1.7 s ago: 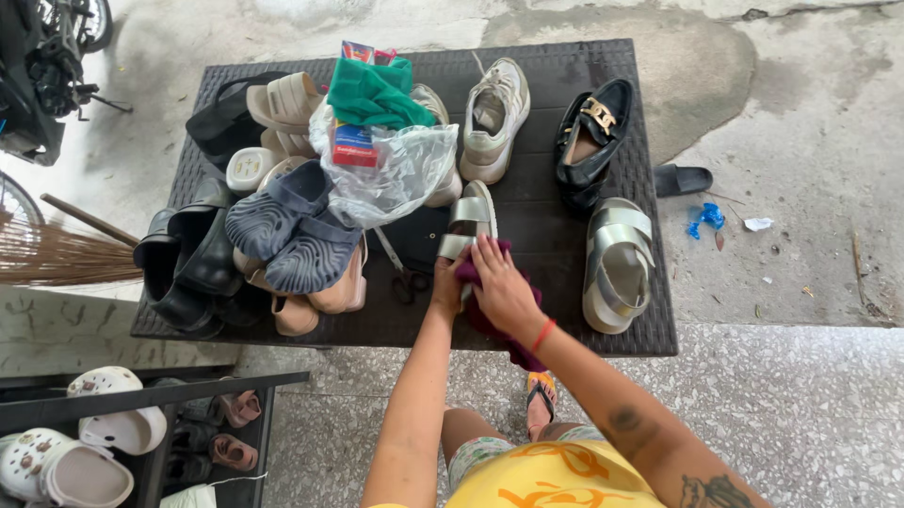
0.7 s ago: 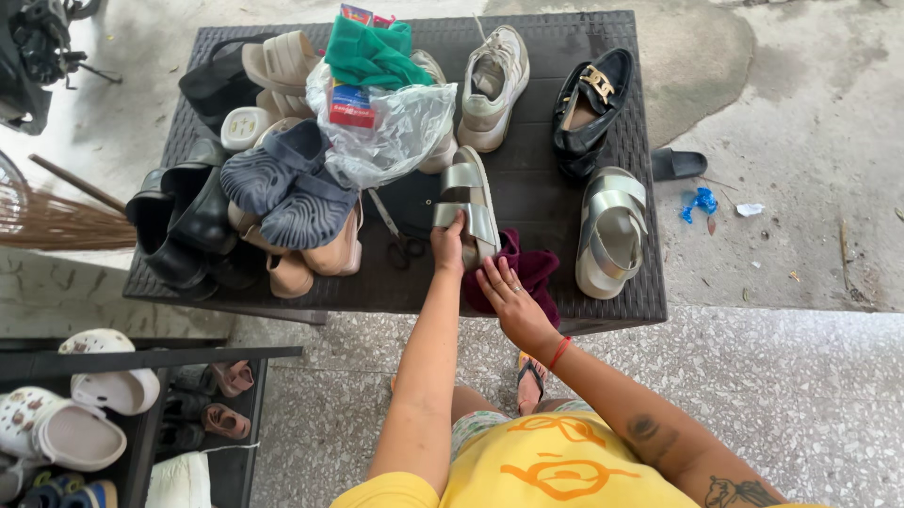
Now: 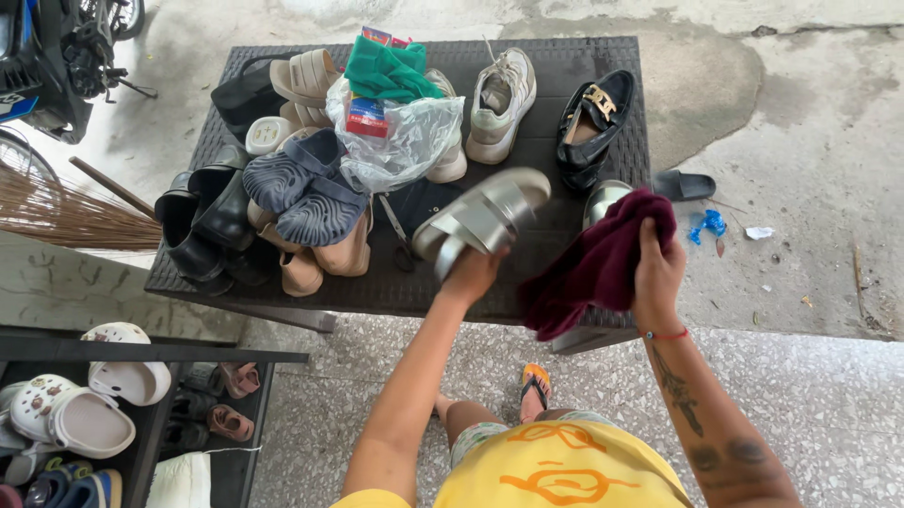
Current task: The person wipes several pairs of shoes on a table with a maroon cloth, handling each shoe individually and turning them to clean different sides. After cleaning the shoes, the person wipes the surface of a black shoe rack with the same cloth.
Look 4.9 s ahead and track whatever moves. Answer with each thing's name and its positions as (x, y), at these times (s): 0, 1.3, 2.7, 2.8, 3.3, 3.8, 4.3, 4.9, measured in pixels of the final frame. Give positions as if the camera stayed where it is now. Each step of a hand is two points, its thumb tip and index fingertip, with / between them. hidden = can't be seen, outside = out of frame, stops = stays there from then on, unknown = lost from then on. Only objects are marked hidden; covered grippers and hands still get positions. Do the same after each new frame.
maroon cloth: (600, 264) (538, 264) (587, 241) (575, 259) (557, 239) stops
silver strap sandal: (480, 219) (499, 288) (501, 257) (501, 256) (493, 262) (487, 265) (487, 268) (494, 268)
left hand: (505, 251)/(507, 239) (536, 307)/(533, 285) (509, 274)/(523, 264) (509, 278)/(524, 272) (476, 251)/(492, 256) (468, 248)/(492, 251) (482, 261)/(496, 254) (464, 255)/(498, 257)
right hand: (650, 223)/(636, 223) (465, 282)/(453, 248) (592, 206)/(606, 163) (564, 212)/(566, 183) (494, 248)/(492, 238) (530, 309)/(524, 303) (483, 246)/(476, 243) (482, 249)/(477, 243)

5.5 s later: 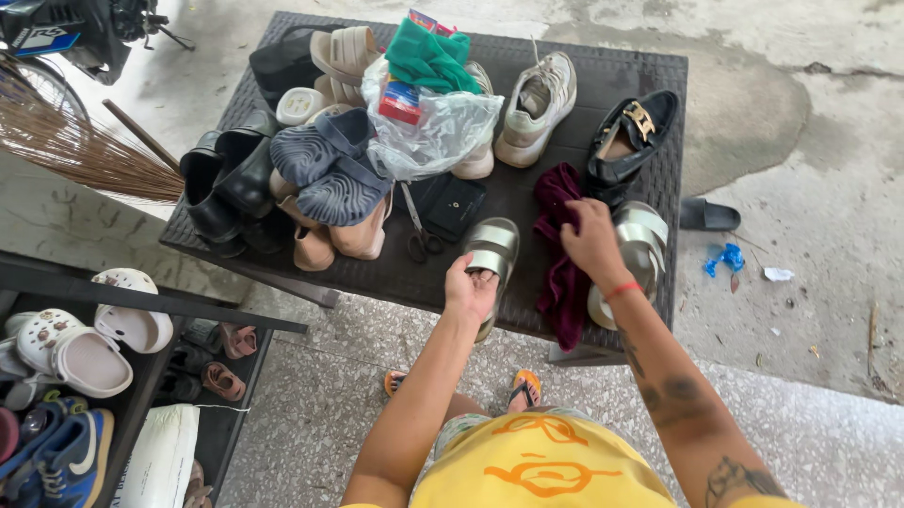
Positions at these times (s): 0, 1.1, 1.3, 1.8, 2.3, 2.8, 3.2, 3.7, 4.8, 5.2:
maroon cloth: (562, 247) (628, 333) (666, 237) (536, 211) (430, 295) (485, 305) (541, 342) (480, 308) (468, 325) (488, 326)
silver strap sandal: (486, 268) (555, 270) (570, 277) (534, 309) stops
navy ribbed clog: (342, 192) (342, 192) (342, 192) (342, 192) (317, 238) (402, 260) (451, 264) (464, 303) (476, 307) (476, 306)
navy ribbed clog: (319, 145) (319, 145) (319, 145) (319, 145) (304, 197) (329, 204) (377, 257) stops
left hand: (466, 255)/(479, 250) (549, 300)/(548, 293) (580, 333)/(584, 310) (479, 305)/(468, 284) (361, 255)/(374, 243) (430, 240)/(408, 221) (434, 271)/(446, 267) (458, 291)/(485, 290) (472, 294)/(495, 300) (482, 300)/(496, 307)
right hand: (568, 225)/(573, 200) (654, 319)/(628, 290) (687, 238)/(688, 200) (552, 202)/(568, 162) (466, 258)/(454, 247) (544, 274)/(514, 261) (599, 340)/(584, 311) (465, 290)/(475, 274) (483, 302)/(491, 287) (506, 272)/(511, 261)

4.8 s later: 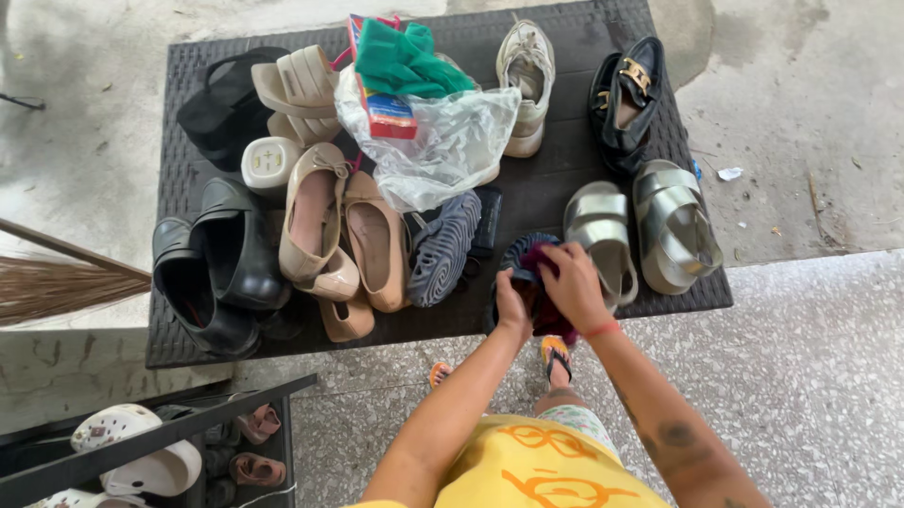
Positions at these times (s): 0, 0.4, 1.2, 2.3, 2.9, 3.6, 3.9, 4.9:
maroon cloth: (548, 289) (556, 284) (570, 295) (576, 308) (586, 319) (629, 346) (619, 303) (626, 349)
navy ribbed clog: (525, 275) (521, 276) (534, 283) (546, 281) (545, 303) (561, 315) (556, 320) (574, 306)
left hand: (507, 267)/(529, 264) (515, 269)/(531, 271) (525, 270)/(539, 276) (530, 278)/(545, 281) (545, 302)/(552, 300) (568, 338)/(575, 333) (582, 333)/(588, 323) (570, 321)/(565, 322)
right hand: (541, 265)/(542, 246) (542, 230)/(541, 217) (548, 242)/(548, 230) (555, 276)/(553, 258) (561, 262)/(566, 253) (612, 292)/(608, 282) (555, 278)/(564, 272) (661, 283)/(644, 293)

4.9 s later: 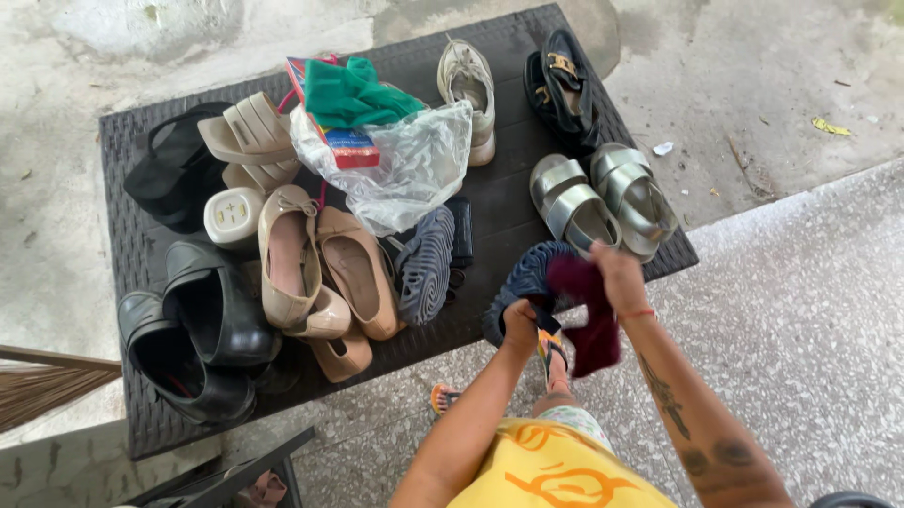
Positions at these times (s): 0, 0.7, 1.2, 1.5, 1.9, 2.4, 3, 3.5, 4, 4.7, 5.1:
maroon cloth: (586, 308) (553, 318) (536, 265) (535, 274) (533, 280) (523, 274) (500, 295) (506, 328) (527, 270) (543, 223) (556, 250)
navy ribbed clog: (530, 286) (507, 279) (504, 295) (503, 299) (502, 286) (494, 271) (468, 262) (444, 275) (441, 237) (478, 273) (511, 284)
left hand: (530, 301)/(526, 304) (495, 298)/(507, 287) (515, 306)/(513, 304) (516, 303)/(512, 306) (509, 306)/(505, 306) (468, 277)/(491, 264) (450, 281)/(465, 264) (418, 283)/(423, 264) (423, 242)/(444, 215) (470, 239)/(498, 230) (482, 247)/(511, 261)
right hand: (595, 239)/(585, 253) (539, 289)/(550, 289) (511, 270)/(503, 241) (528, 284)/(512, 256) (543, 295)/(528, 282) (509, 291)/(521, 248) (518, 327)/(493, 299) (522, 353)/(500, 336) (527, 254)/(530, 212) (534, 198)/(533, 170) (514, 220)/(514, 245)

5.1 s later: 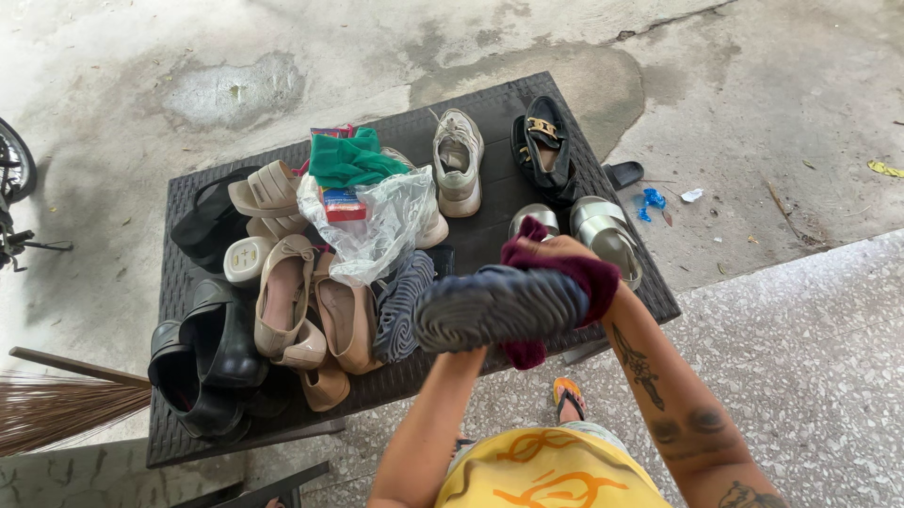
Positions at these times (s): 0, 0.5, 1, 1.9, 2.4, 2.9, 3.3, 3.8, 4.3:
maroon cloth: (562, 279) (537, 282) (545, 281) (489, 284) (474, 276) (505, 288) (580, 264) (574, 275) (541, 281)
navy ribbed clog: (501, 306) (491, 347) (492, 365) (519, 334) (511, 323) (470, 319) (455, 246) (458, 236) (427, 228)
navy ribbed clog: (401, 306) (401, 306) (401, 306) (401, 306) (401, 306) (401, 306) (401, 306) (401, 306) (390, 286)
left hand: (479, 267)/(505, 285) (507, 294)/(499, 306) (516, 327)/(491, 332) (438, 261)/(501, 275) (453, 284)/(494, 285) (459, 271)/(481, 293) (431, 253)/(444, 250) (455, 246)/(467, 240) (387, 290)/(379, 266)
right hand: (523, 245)/(522, 268) (523, 287)/(517, 246) (529, 244)/(546, 260) (477, 321)/(476, 262) (479, 274)/(478, 283) (500, 248)/(491, 260) (622, 205)/(603, 207) (614, 218)/(591, 217) (578, 223)/(554, 225)

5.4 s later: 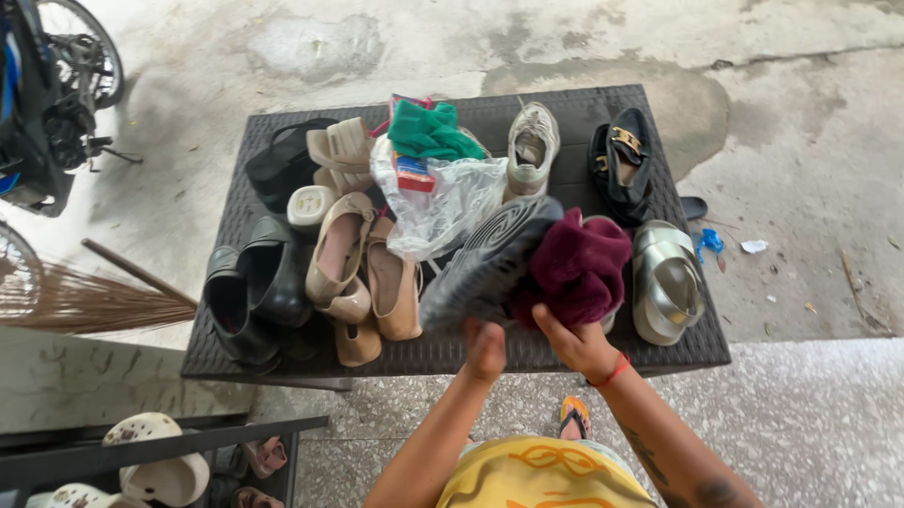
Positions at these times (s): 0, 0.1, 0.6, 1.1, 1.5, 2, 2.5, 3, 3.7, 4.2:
maroon cloth: (576, 268) (573, 260) (507, 272) (541, 172) (510, 201) (530, 199) (493, 184) (513, 191) (556, 236) (503, 212)
navy ribbed clog: (489, 264) (486, 258) (440, 242) (464, 266) (455, 256) (484, 259) (458, 261) (479, 264) (493, 280) (486, 291)
left hand: (491, 317)/(494, 285) (507, 324)/(504, 280) (426, 260)/(469, 235) (519, 280)/(506, 251) (465, 259)/(490, 235) (456, 267)/(497, 268) (486, 242)/(504, 222) (474, 257)/(502, 237) (528, 287)/(525, 266) (464, 226)/(502, 204)
right hand: (544, 313)/(542, 292) (531, 290)/(528, 275) (481, 307)/(477, 290) (522, 181)/(511, 201) (476, 227)/(478, 215) (526, 165)/(533, 168) (484, 211)/(497, 184) (501, 178)/(510, 172) (534, 173)/(538, 173) (497, 247)/(542, 190)

